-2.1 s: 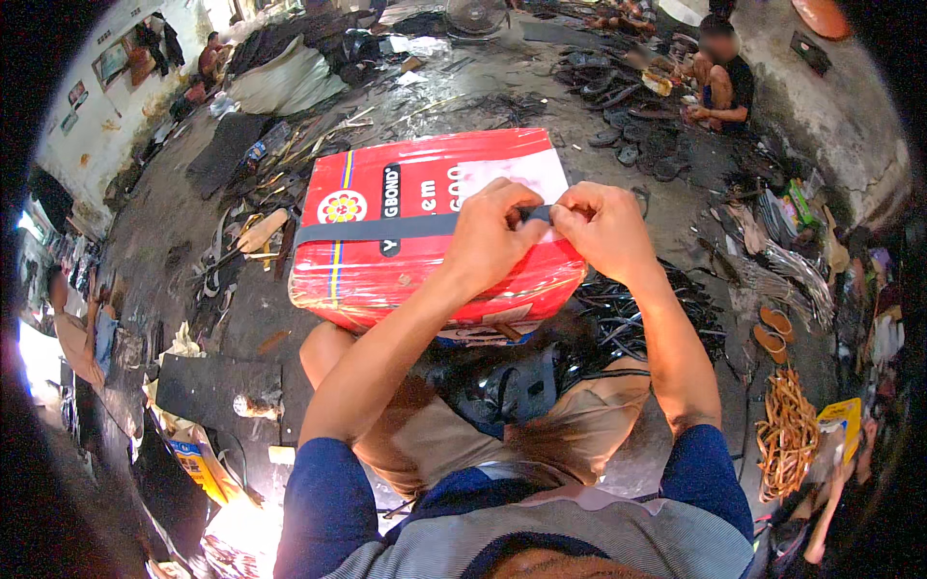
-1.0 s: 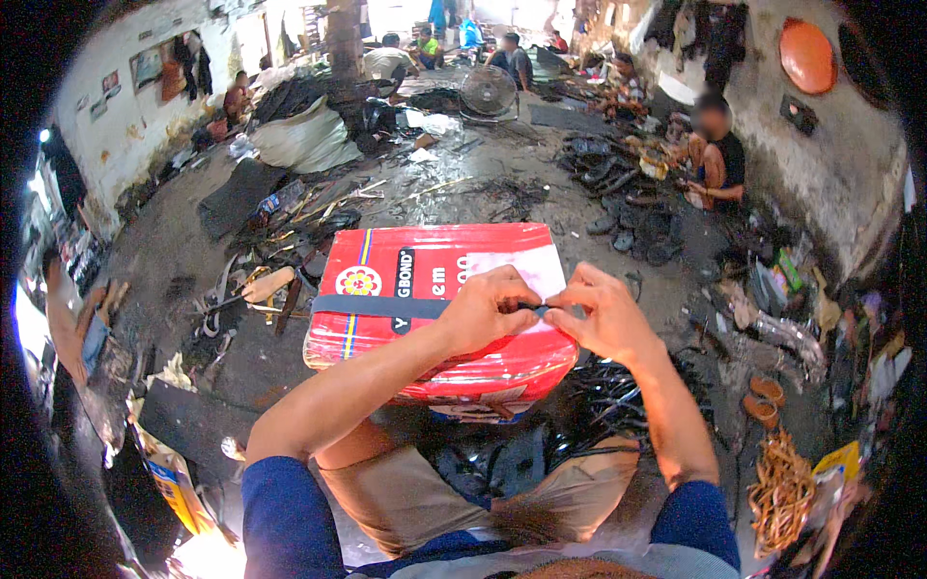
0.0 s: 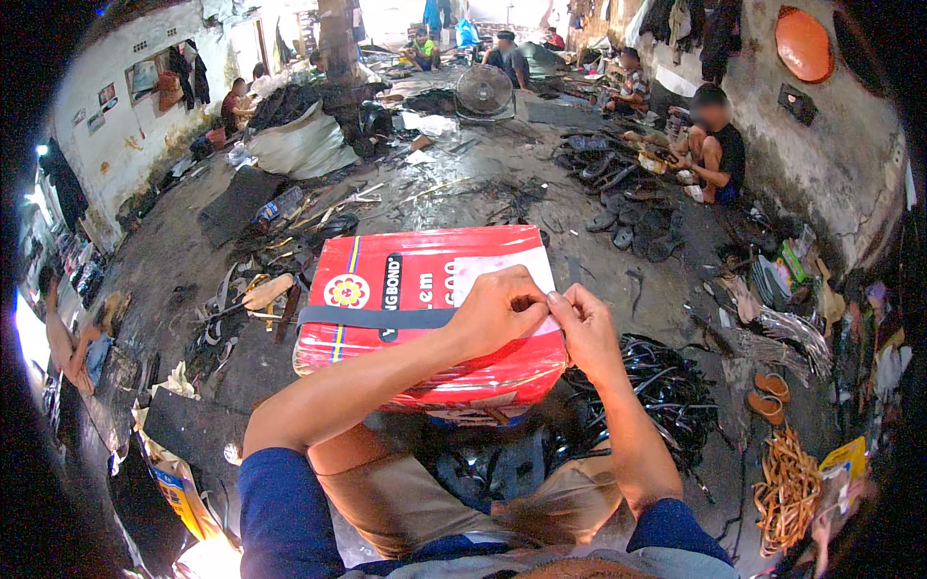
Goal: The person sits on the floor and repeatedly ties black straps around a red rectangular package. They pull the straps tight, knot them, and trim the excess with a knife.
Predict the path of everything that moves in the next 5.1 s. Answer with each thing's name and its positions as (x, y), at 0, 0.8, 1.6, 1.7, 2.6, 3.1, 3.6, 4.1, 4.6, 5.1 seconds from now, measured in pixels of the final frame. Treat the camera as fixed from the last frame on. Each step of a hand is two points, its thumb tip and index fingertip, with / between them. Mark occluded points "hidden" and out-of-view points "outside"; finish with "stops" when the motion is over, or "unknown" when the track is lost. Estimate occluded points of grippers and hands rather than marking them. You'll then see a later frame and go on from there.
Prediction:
black rubber strap: (413, 318) (419, 322) (548, 335) (552, 338) (551, 355) (590, 395) hidden hidden hidden hidden
black rubber strap: hidden hidden hidden hidden hidden hidden hidden (533, 469) (538, 451) (389, 318)
left hand: (538, 309)/(535, 306) (539, 311)/(539, 306) (541, 306)/(542, 302) (543, 304)/(545, 300) (526, 318)/(542, 305) (576, 420)/(584, 396) (509, 486)/(506, 474) (526, 473)/(504, 473) (464, 495)/(481, 490) (272, 306)/(263, 293)
right hand: (548, 300)/(558, 313) (550, 278)/(552, 285) (551, 383)/(556, 387) (555, 395)/(561, 397) (566, 412)/(573, 411) (598, 394)/(599, 399) (662, 411)/(663, 414) (537, 482)/(531, 454) (576, 425)/(581, 418) (527, 311)/(526, 296)

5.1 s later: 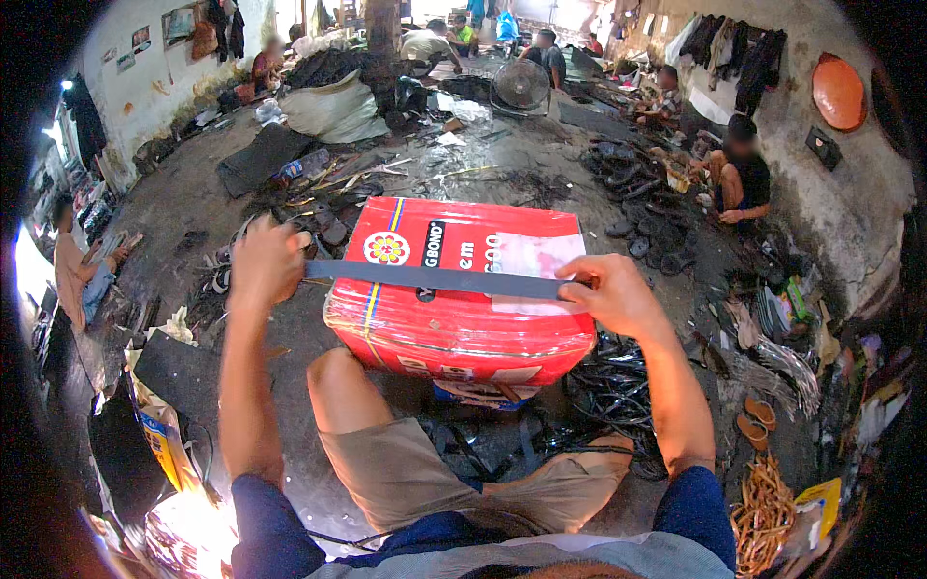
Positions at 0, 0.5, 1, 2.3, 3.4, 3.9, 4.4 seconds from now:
black rubber strap: (435, 278) (444, 274) (444, 274) (457, 272) (446, 288) (566, 334) (570, 346)
left hand: (312, 250)/(305, 236) (555, 295)/(554, 282) (554, 305)/(553, 293) (576, 291)/(574, 286) (574, 284)/(579, 280) (574, 286)/(578, 285) (566, 299)/(585, 290)
right hand: (567, 292)/(566, 278) (571, 293)/(576, 285) (576, 309)/(578, 296) (592, 283)/(598, 296) (567, 335)/(569, 337) (554, 393)/(555, 396) (570, 398)/(572, 400)

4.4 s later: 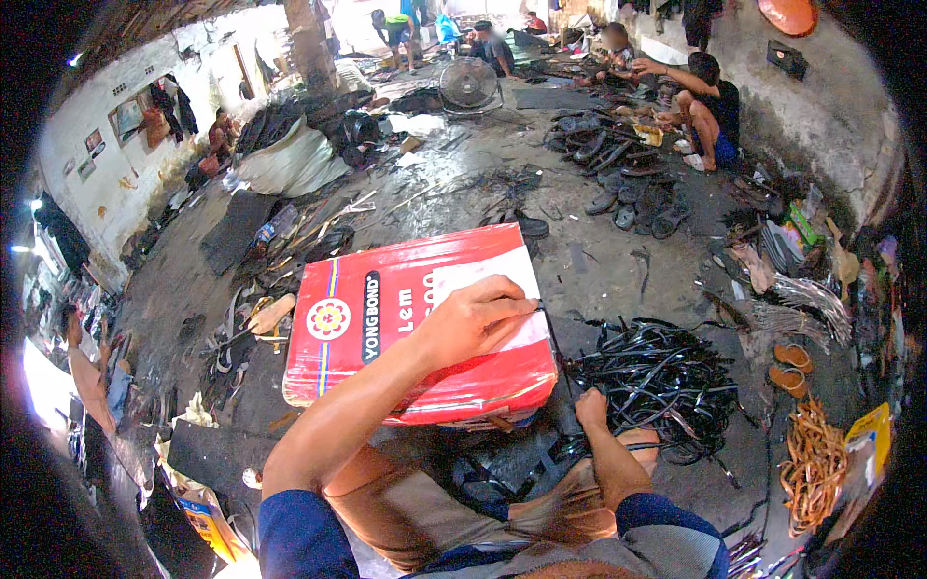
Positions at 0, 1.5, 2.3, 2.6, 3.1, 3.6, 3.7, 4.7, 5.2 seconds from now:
black rubber strap: hidden (548, 469) (367, 326) (386, 329) (386, 333) (383, 330) (380, 333) (395, 334) (407, 338)
left hand: (518, 322)/(536, 307) (570, 482)/(557, 478) (222, 342)/(228, 320) (213, 345)/(202, 340) (507, 312)/(505, 296) (509, 323)/(506, 311) (510, 325)/(504, 312) (513, 311)/(508, 309) (530, 306)/(528, 301)
right hand: (581, 396)/(584, 398) (557, 461)/(548, 455) (522, 316)/(525, 315) (502, 306)/(508, 305) (517, 303)/(522, 291) (525, 317)/(527, 308) (526, 319)/(526, 311) (530, 291)/(546, 296) (571, 272)/(555, 304)

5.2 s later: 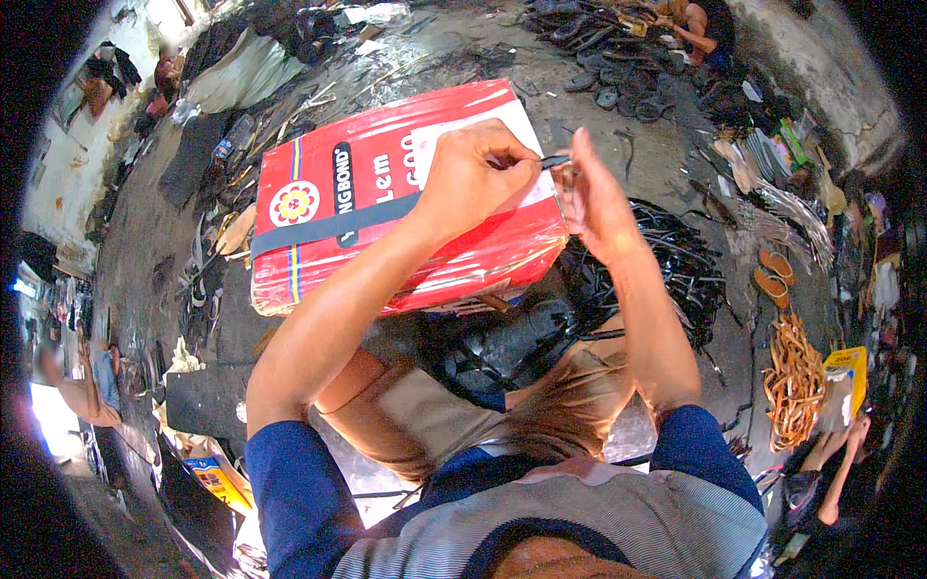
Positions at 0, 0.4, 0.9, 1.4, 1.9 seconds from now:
black rubber strap: (388, 211) (381, 213) (520, 182) (531, 218) (564, 253)
left hand: (529, 164)/(526, 160) (523, 168)/(524, 161) (518, 171)/(522, 164) (518, 168)/(527, 158) (527, 184)/(546, 161)
right hand: (574, 130)/(555, 165) (532, 131)/(537, 140) (543, 235)/(547, 242) (557, 270)/(562, 271) (573, 276)/(579, 280)

